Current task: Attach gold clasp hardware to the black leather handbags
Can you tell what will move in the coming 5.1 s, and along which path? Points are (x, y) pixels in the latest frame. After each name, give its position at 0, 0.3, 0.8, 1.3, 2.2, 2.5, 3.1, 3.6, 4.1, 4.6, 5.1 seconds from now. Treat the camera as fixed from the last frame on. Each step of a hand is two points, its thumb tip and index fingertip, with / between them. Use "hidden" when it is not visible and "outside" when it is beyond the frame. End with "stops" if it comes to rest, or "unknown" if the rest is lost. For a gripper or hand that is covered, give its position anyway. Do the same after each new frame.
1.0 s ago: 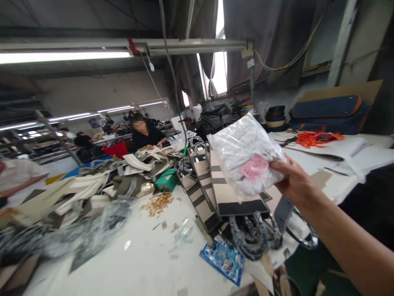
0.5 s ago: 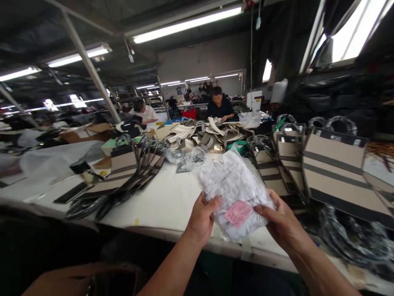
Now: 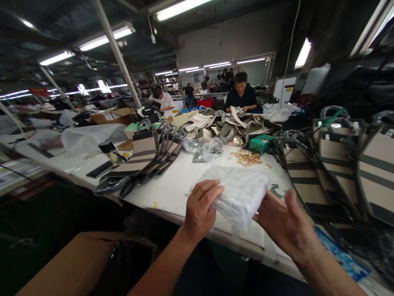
clear plastic bag of white packets with pink label: (235, 194) (228, 206) (219, 207) (218, 203) (216, 202) (216, 202) (215, 203) (215, 201) (217, 203) (217, 204) (214, 207)
left hand: (216, 199)/(222, 190) (217, 214)/(227, 212) (209, 225)/(221, 221) (217, 231)/(223, 219) (218, 233)/(222, 218) (218, 232)/(222, 218) (195, 221)/(194, 206) (199, 217)/(200, 211) (203, 217)/(206, 215) (200, 218)/(203, 212) (194, 210)/(197, 210)
right hand: (283, 189)/(253, 184) (252, 197)/(245, 184) (240, 201)/(233, 190) (229, 193)/(233, 186) (228, 194)/(230, 188) (226, 195)/(230, 188) (229, 192)/(232, 187) (229, 191)/(232, 186) (231, 192)/(233, 187) (231, 193)/(233, 188) (226, 202)/(228, 191)

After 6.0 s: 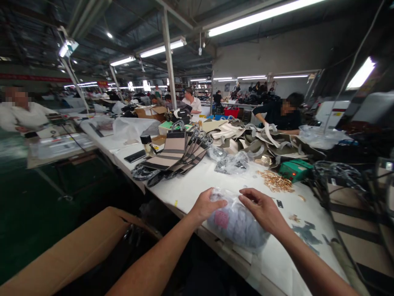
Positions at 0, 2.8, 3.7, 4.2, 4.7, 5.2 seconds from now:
clear plastic bag of white packets with pink label: (237, 220) (252, 228) (251, 224) (245, 231) (248, 222) (237, 221)
left hand: (227, 202)/(223, 195) (242, 219)/(240, 216) (242, 211)/(237, 210) (234, 198)/(234, 195) (234, 193)/(227, 192) (223, 181)/(225, 188)

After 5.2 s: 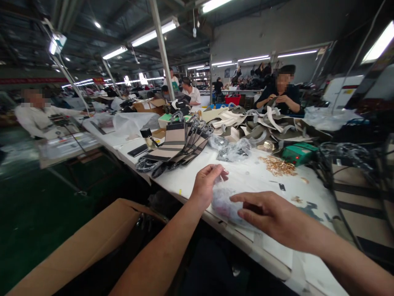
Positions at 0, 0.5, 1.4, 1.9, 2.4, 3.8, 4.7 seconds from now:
clear plastic bag of white packets with pink label: (235, 201) (241, 206) (218, 199) (215, 200) (220, 187) (212, 184) (212, 184)
white tissue paper packet: hidden hidden hidden hidden (245, 180) (268, 179) (276, 186)
left hand: (221, 166)/(224, 172) (218, 168)/(227, 171) (198, 176)/(203, 176) (198, 168)/(202, 174) (200, 158)/(202, 163) (266, 176)/(265, 176) (260, 182)/(261, 179)
right hand: (241, 206)/(230, 197) (225, 200)/(223, 196) unknown

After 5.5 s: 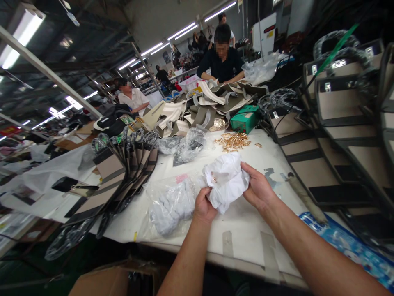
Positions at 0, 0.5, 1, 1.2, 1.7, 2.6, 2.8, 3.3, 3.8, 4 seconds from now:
white tissue paper packet: (226, 181) (235, 180) (250, 159) (256, 145) (256, 149) (229, 159) (232, 158) (239, 160) (242, 157) (252, 153)
bunch of gold clasp pieces: (214, 178) (219, 170) (224, 160) (230, 139) (212, 160) hidden hidden hidden hidden hidden
left hand: (211, 188)/(213, 181) (229, 184)/(225, 177) (233, 171)/(231, 163) (235, 163)/(231, 158) (227, 159)/(226, 156) (228, 160)/(228, 158) (228, 161)/(228, 156) (233, 162)/(234, 161) (239, 165)/(243, 158) (252, 166)/(247, 156)
right hand: (239, 164)/(235, 160) (244, 161)/(241, 158) (270, 129)/(265, 131) (266, 112)/(267, 117) (262, 119)/(267, 123) (230, 168)/(230, 158) (233, 163)/(234, 158) (246, 156)/(245, 157) (247, 146)/(249, 152) (256, 137)/(255, 142)

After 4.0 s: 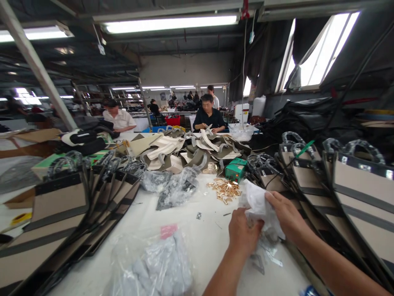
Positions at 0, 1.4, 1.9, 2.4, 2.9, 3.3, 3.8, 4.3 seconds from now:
white tissue paper packet: (260, 209) (258, 198) (270, 194) (262, 186) (261, 194) (260, 194) (239, 208) hidden
left hand: (260, 223)/(253, 210) (248, 217)/(245, 223) (244, 219)/(243, 221) (237, 204)/(237, 205) (234, 203)/(233, 204) (243, 212)/(246, 213) unknown
right hand: (265, 194)/(261, 198) (266, 178)/(263, 180) unknown

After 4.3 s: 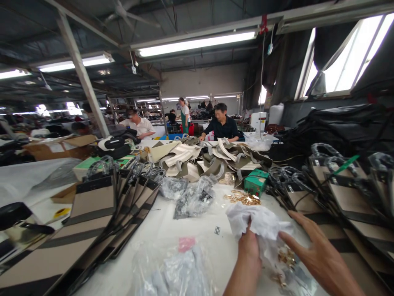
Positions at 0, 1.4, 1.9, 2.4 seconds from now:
white tissue paper packet: hidden (259, 223) (254, 220) (252, 213)
right hand: (281, 232)/(283, 213) (288, 231)/(284, 222) (309, 231)/(303, 227) (314, 228)/(310, 222)

